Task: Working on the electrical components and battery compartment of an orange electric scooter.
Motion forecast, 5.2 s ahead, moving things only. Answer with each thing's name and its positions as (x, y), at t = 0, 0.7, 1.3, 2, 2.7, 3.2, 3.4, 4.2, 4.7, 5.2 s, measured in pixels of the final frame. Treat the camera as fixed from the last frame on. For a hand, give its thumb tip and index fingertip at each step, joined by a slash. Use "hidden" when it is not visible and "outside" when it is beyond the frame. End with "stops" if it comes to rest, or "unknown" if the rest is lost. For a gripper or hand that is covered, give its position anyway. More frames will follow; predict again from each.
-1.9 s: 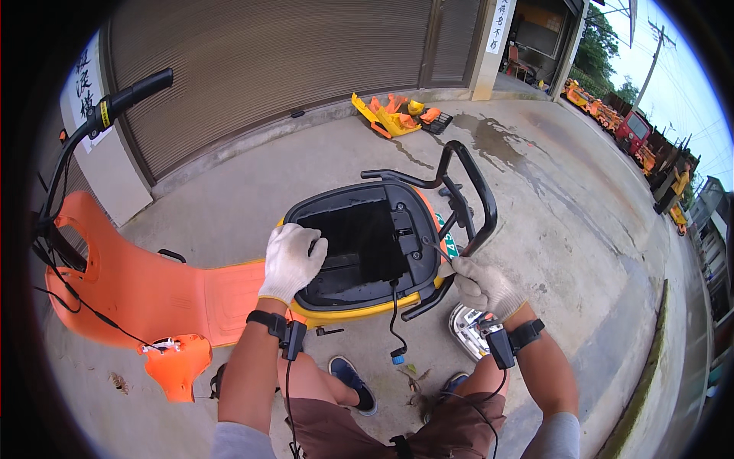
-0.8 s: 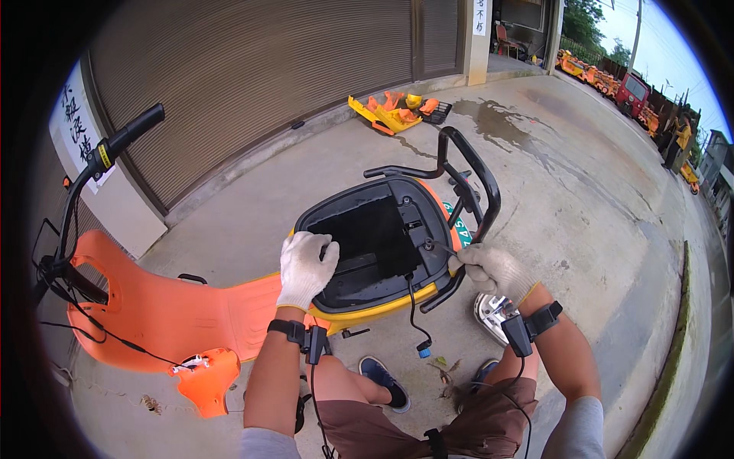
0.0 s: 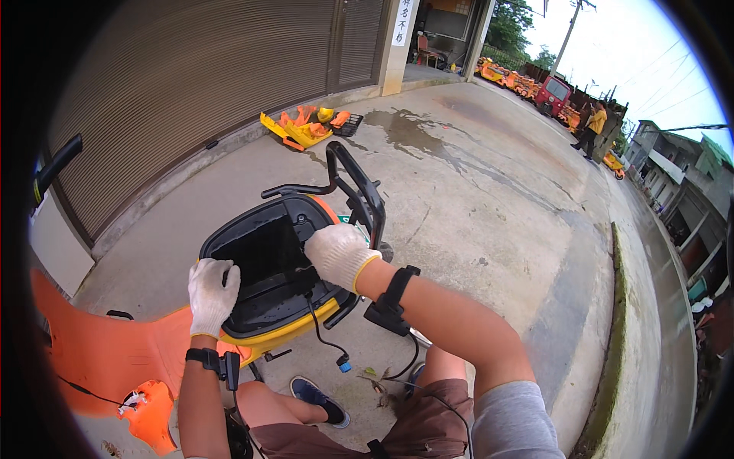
small metal wrench: hidden hidden hidden hidden hidden hidden hidden (309, 305) (309, 318) (308, 263)
right hand: (325, 259)/(327, 259) (325, 262)/(321, 261) (324, 263)/(325, 259) (323, 267)/(320, 268) (319, 258)/(324, 255) (325, 262)/(323, 259) (324, 263)/(320, 261) (319, 328)/(318, 322) (321, 344)/(321, 343) (373, 180)/(388, 159)

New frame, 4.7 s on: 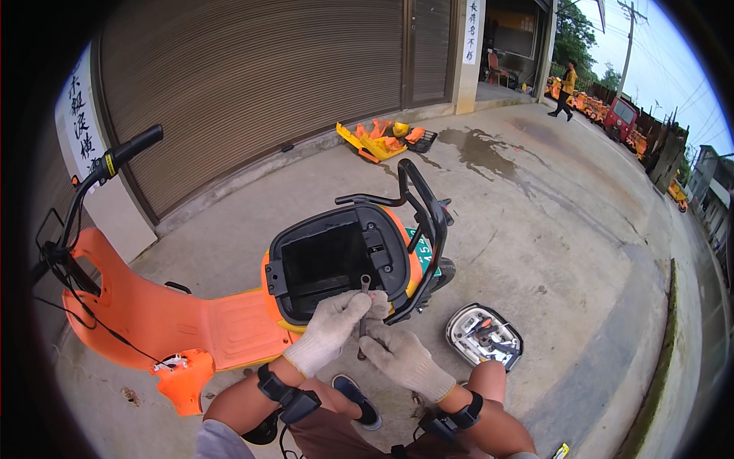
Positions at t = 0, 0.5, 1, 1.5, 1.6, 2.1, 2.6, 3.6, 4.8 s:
small metal wrench: (364, 316) (371, 267) (376, 265) (376, 262) (376, 263) (377, 262) (412, 301) (403, 271) (397, 269)
left hand: (369, 303)/(385, 306) (361, 273)/(360, 283) (365, 264)/(356, 274) (366, 254)/(356, 252) (367, 254)/(358, 252) (368, 257)/(354, 255) (409, 284)/(419, 291) (386, 274)/(381, 270) (384, 272)/(382, 266)
right hand: (370, 341)/(370, 341) (436, 197)/(452, 178) (413, 193)/(422, 195) (415, 198)/(423, 191) (415, 198)/(424, 191) (415, 198)/(423, 195) (418, 195)/(428, 190) (413, 199)/(422, 200) (414, 199)/(423, 201)

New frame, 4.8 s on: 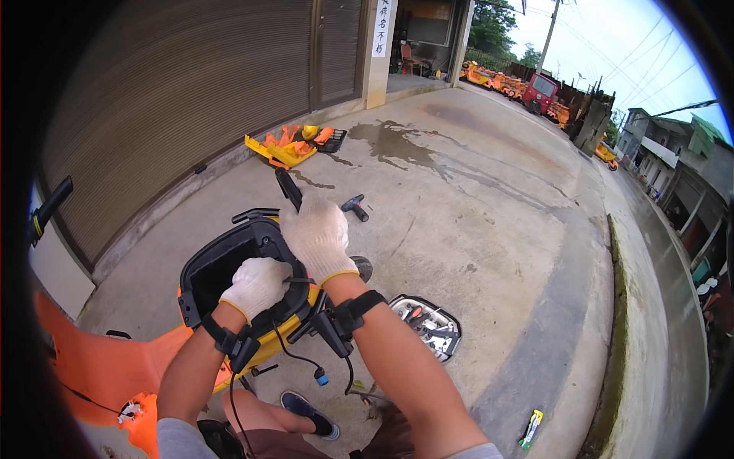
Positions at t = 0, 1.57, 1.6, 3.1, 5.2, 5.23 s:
left hand: (283, 285)/(281, 279) (276, 276)/(254, 274) (276, 275)/(254, 273) (287, 286)/(289, 276) (278, 282)/(262, 299) (280, 288)/(270, 309)

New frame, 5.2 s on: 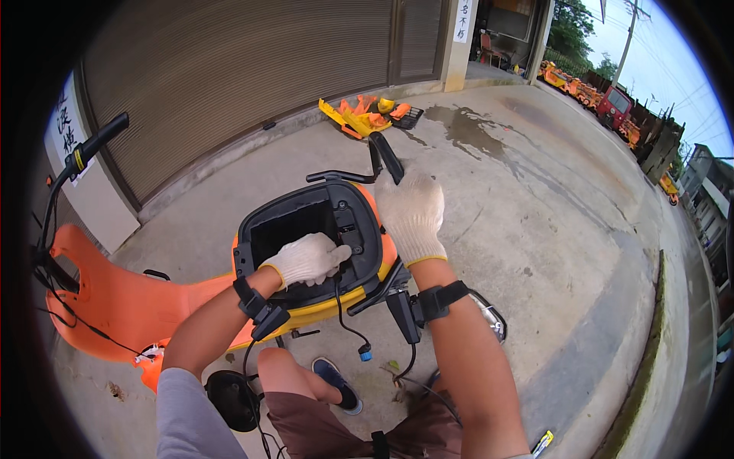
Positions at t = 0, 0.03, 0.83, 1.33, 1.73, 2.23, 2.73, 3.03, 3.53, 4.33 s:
small metal wrench: hidden hidden (355, 249) (352, 249) (352, 247) (359, 290) (355, 250) (356, 249) (357, 249) (354, 242)
left hand: (349, 250)/(328, 264) (351, 257)/(335, 276) (350, 239)/(327, 259) (345, 243)/(318, 248) (348, 243)/(325, 242) (362, 260)/(369, 270) (351, 244)/(329, 258) (352, 242)/(333, 244) (355, 247)/(340, 256) (347, 239)/(341, 251)

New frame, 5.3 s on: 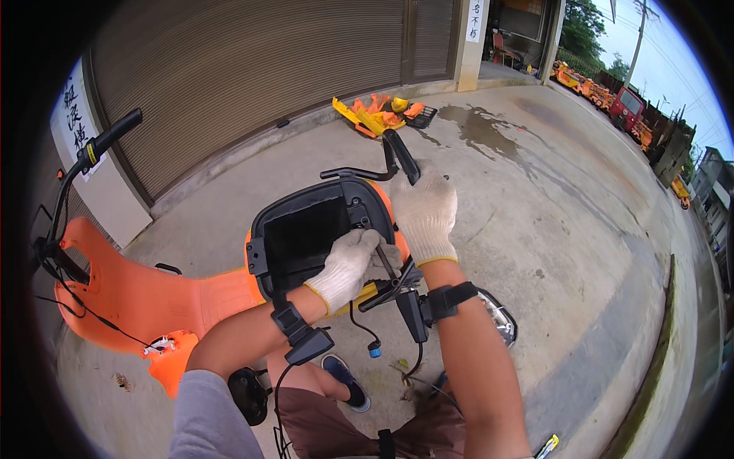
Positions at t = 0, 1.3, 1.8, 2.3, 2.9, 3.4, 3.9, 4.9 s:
small metal wrench: (385, 263) (391, 245) (388, 248) (391, 246) (394, 247) (389, 251) (391, 247) (380, 246)
left hand: (374, 233)/(385, 241) (378, 249)/(369, 247) (368, 250)/(368, 244) (372, 250)/(369, 248) (374, 252)/(370, 249) (371, 253)/(366, 251) (380, 252)/(367, 249) (372, 248)/(363, 240)

